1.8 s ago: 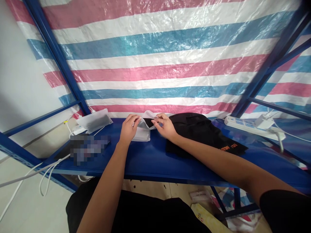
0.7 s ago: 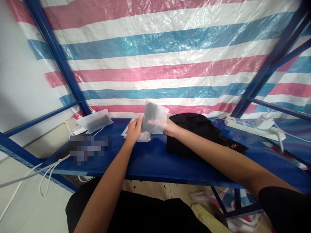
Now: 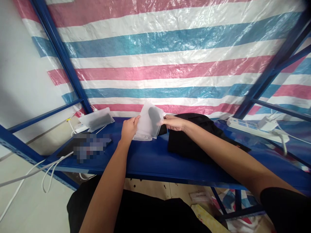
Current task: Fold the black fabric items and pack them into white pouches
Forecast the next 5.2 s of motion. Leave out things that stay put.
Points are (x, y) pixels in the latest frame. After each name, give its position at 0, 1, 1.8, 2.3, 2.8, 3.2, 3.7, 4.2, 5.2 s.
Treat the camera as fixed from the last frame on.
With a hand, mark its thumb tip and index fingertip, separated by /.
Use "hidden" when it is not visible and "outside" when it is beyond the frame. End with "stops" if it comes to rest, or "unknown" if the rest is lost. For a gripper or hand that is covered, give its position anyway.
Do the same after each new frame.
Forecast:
black fabric cap with orange logo: (157, 120) (159, 118) (158, 120) (153, 116) (153, 120) (155, 118) (183, 131) (198, 134) (197, 129)
translucent white pouch: (150, 120) (143, 127) (145, 129) (143, 128) stops
left hand: (138, 117)/(140, 122) (139, 124)/(138, 122) (142, 126)/(141, 121) (144, 118)/(147, 118) (145, 118)/(143, 116) (142, 119)/(139, 110) (186, 153)/(189, 153) (230, 162)/(230, 160) (169, 130)/(168, 130)
right hand: (157, 125)/(156, 120) (161, 118)/(158, 118) stops

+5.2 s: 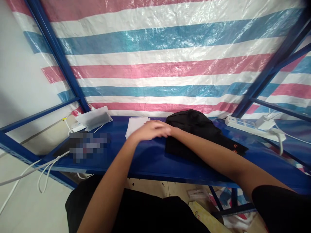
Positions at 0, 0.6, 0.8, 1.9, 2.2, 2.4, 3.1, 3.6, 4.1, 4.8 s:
black fabric cap with orange logo: hidden hidden hidden (95, 119) (96, 120) (97, 121) (98, 124) (131, 111) (136, 120) (145, 117)
translucent white pouch: (94, 119) (94, 119) (94, 119) (94, 119) (95, 120) (96, 121) (98, 124) (132, 112) (137, 120) (146, 117)
left hand: (167, 129)/(166, 129) (121, 123)/(114, 118) (121, 124)/(113, 120) (118, 122)/(111, 116) (120, 122)/(110, 118) (120, 122)/(112, 112) (120, 122)/(112, 117) (141, 115)/(140, 111) (149, 122)/(148, 117) (129, 117)/(129, 116)
right hand: (146, 128)/(146, 128) (147, 132)/(143, 130) (147, 132)/(143, 130) (146, 131)/(142, 130) (145, 131)/(142, 130) (146, 131)/(142, 130) (146, 131)/(143, 130) (151, 118)/(150, 108) (153, 119)/(150, 119) (158, 111)/(159, 113)

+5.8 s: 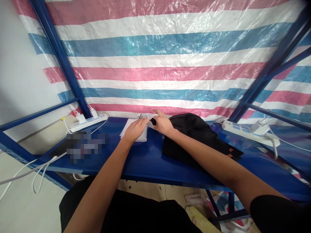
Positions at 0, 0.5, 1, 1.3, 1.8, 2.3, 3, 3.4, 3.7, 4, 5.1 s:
black fabric cap with orange logo: (152, 121) (146, 118) (147, 116) (153, 111) (156, 119) (155, 121) (152, 122) (148, 121) (147, 120) (147, 118) (147, 146)
translucent white pouch: (147, 119) (148, 117) (143, 116) (134, 114) (136, 127) (137, 129) (136, 129) (131, 131) (124, 131) stops
stack of white pouches: (136, 133) (136, 133) (136, 133) (136, 133) (136, 133) (136, 133) (136, 133) (130, 133) (124, 131) stops
left hand: (147, 123)/(149, 120) (137, 116)/(139, 118) (133, 115)/(135, 121) (124, 114)/(127, 117) (131, 124)/(128, 120) (133, 127)/(133, 120) (135, 128)/(131, 124) (137, 121)/(136, 119) (143, 121)/(141, 116) (138, 117)/(136, 110) (149, 163)/(151, 168)
right hand: (150, 123)/(150, 121) (146, 120)/(147, 116) (146, 120)/(147, 116) (152, 113)/(153, 111) (156, 114)/(155, 116) (155, 115)/(152, 119) (150, 117)/(148, 119) (150, 115)/(146, 118) (152, 114)/(148, 118) (153, 112)/(157, 109) (148, 133)/(133, 126)

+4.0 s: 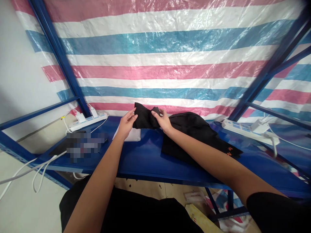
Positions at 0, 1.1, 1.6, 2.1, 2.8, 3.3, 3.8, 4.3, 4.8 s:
black fabric cap with orange logo: (147, 117) (147, 145) (162, 140) (160, 145) (204, 124) (191, 138) (191, 131) stops
stack of white pouches: (129, 133) (129, 133) (129, 133) (129, 133) (129, 133) (129, 133) (122, 130) (138, 122) (136, 123)
left hand: (138, 116)/(136, 109) (149, 162)/(151, 167) (183, 162)/(187, 154) (144, 130)/(142, 126) (172, 101)/(170, 93) (143, 120)/(141, 118) (140, 126)/(138, 124) (143, 124)/(146, 116) (144, 123)/(147, 115)
right hand: (153, 111)/(157, 108) (148, 132)/(133, 125) (171, 122)/(165, 124) (164, 126)/(163, 118) (226, 96)/(222, 91) (181, 111)/(179, 109) (149, 130)/(146, 126) (154, 122)/(151, 116) (154, 122)/(150, 112)

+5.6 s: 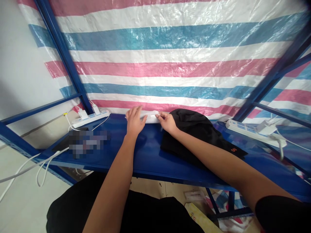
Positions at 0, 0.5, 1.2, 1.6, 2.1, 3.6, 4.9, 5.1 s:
left hand: (146, 115)/(143, 105) (139, 113)/(135, 113) (138, 112)/(136, 111) (139, 113)/(137, 111) (142, 119)/(140, 115) (142, 118)/(140, 109) (140, 118)/(142, 114) (140, 118)/(141, 114)
right hand: (155, 115)/(154, 115) (160, 110)/(160, 112) (160, 111)/(162, 114) (157, 113)/(160, 112) (159, 111)/(162, 112) (152, 123)/(153, 107) (153, 124)/(148, 117) (153, 123)/(148, 117)

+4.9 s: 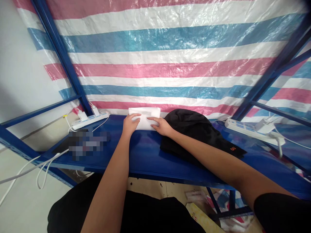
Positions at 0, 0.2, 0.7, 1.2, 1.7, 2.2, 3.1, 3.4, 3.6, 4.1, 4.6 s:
black fabric cap with orange logo: (194, 130) (194, 130) (194, 130) (194, 130) (194, 130) (194, 130) (194, 130) (194, 130) (194, 130) (194, 130) (194, 138)
stack of white pouches: (144, 118) (144, 118) (144, 118) (144, 118) (144, 118) (138, 113) (134, 131) (132, 132) (128, 131) (123, 128) (117, 127)
left hand: (139, 119)/(141, 115) (139, 119)/(140, 115) (140, 116)/(139, 116) (140, 116)/(139, 116) (138, 117)/(138, 113) (130, 117)/(129, 107) (140, 136)/(145, 137) (147, 129)/(144, 126) (142, 128)/(143, 127) (137, 125)/(137, 125) (141, 120)/(140, 120)
right hand: (153, 125)/(147, 118) (153, 124)/(148, 117) (153, 124)/(149, 124) (153, 125)/(149, 125) (153, 123)/(150, 119) (153, 119)/(154, 117) (151, 120)/(153, 119) (151, 120)/(153, 120) (151, 121)/(152, 120) (160, 120)/(162, 115) (183, 116)/(186, 113)

